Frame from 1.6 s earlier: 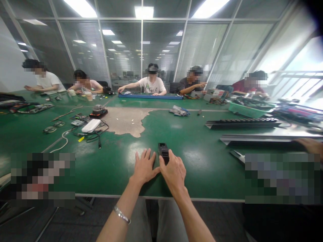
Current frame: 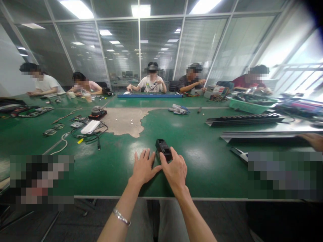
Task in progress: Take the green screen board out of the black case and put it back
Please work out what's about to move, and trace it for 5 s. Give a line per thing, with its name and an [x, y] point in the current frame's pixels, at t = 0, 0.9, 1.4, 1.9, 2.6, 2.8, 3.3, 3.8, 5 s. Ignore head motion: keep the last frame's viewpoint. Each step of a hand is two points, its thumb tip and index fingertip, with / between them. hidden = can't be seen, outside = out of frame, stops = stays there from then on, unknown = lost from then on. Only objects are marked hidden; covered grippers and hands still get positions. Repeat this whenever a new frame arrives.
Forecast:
black plastic case: [164, 150] [177, 154] [176, 154] [172, 148] [162, 152] [163, 152] [163, 155] [164, 155] [179, 151]
right hand: [164, 154]/[172, 147] [176, 158]/[184, 152] [176, 159]/[183, 152] [173, 152]/[180, 146] [161, 156]/[167, 149] [162, 157]/[168, 150] [162, 160]/[169, 153] [161, 159]/[169, 154] [178, 155]/[187, 148]

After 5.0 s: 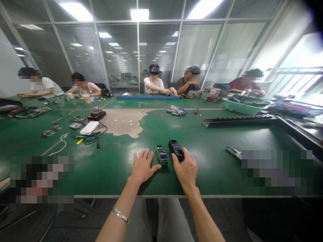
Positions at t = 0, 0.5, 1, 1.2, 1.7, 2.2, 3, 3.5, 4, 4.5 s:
black plastic case: [176, 151] [174, 154] [173, 155] [173, 154] [172, 150] [163, 150] [161, 156] [162, 155] [162, 155] [174, 147]
right hand: [175, 154]/[184, 148] [173, 159]/[180, 153] [173, 160]/[179, 152] [173, 160]/[179, 152] [173, 155]/[180, 149] [163, 154]/[170, 147] [161, 161]/[166, 153] [161, 159]/[167, 152] [161, 160]/[168, 153] [173, 151]/[181, 145]

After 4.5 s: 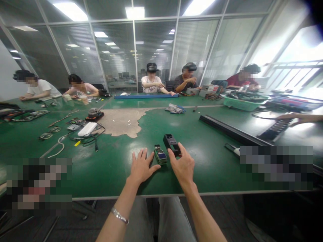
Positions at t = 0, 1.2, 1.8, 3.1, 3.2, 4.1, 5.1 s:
black plastic case: [172, 146] [172, 154] [168, 148] [160, 155] [160, 155] [160, 155] [172, 154]
right hand: [171, 150]/[179, 143] [171, 159]/[180, 151] [170, 153]/[177, 146] [160, 161]/[166, 152] [160, 161]/[166, 152] [159, 158]/[166, 151] [171, 158]/[178, 151]

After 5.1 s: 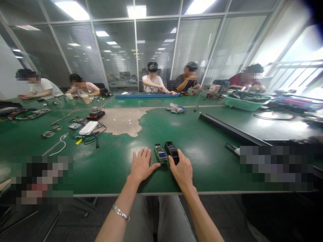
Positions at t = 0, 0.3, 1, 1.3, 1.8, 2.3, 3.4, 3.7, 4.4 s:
black plastic case: [172, 153] [172, 152] [172, 153] [172, 151] [159, 151] [159, 154] [162, 150] [175, 148] [177, 154]
right hand: [172, 156]/[179, 150] [171, 157]/[180, 149] [173, 158]/[179, 150] [174, 153]/[181, 148] [160, 154]/[166, 146] [160, 159]/[165, 150] [161, 151]/[169, 145] [174, 151]/[181, 146] [175, 158]/[185, 150]

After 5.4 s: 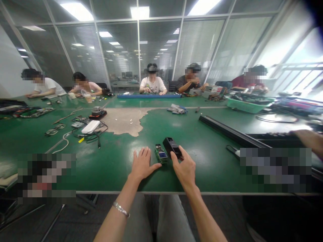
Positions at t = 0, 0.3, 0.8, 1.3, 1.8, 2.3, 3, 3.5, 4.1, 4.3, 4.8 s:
black plastic case: [172, 149] [162, 149] [161, 154] [160, 155] [160, 155] [160, 152] [171, 153] [171, 153] [171, 153] [170, 150] [159, 152]
right hand: [174, 153]/[179, 146] [163, 151]/[168, 144] [161, 158]/[165, 150] [159, 160]/[164, 151] [158, 158]/[165, 150] [159, 155]/[165, 147] [170, 156]/[177, 149] [170, 157]/[178, 149] [171, 157]/[177, 150] [171, 154]/[176, 147] [159, 156]/[165, 147]

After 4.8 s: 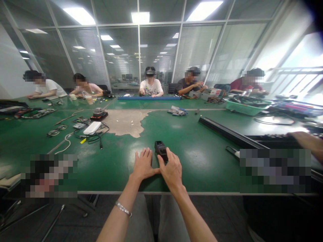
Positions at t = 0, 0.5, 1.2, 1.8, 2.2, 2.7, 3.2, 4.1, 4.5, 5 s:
black plastic case: [161, 152] [161, 155] [161, 155] [160, 157] [161, 153] [173, 151] [172, 154] [173, 154] [164, 150] [159, 153]
right hand: [161, 156]/[167, 148] [160, 161]/[166, 152] [159, 160]/[164, 151] [159, 160]/[166, 150] [160, 157]/[167, 148] [173, 156]/[180, 148] [172, 158]/[177, 150] [173, 158]/[178, 150] [164, 152]/[167, 145] [159, 156]/[163, 148]

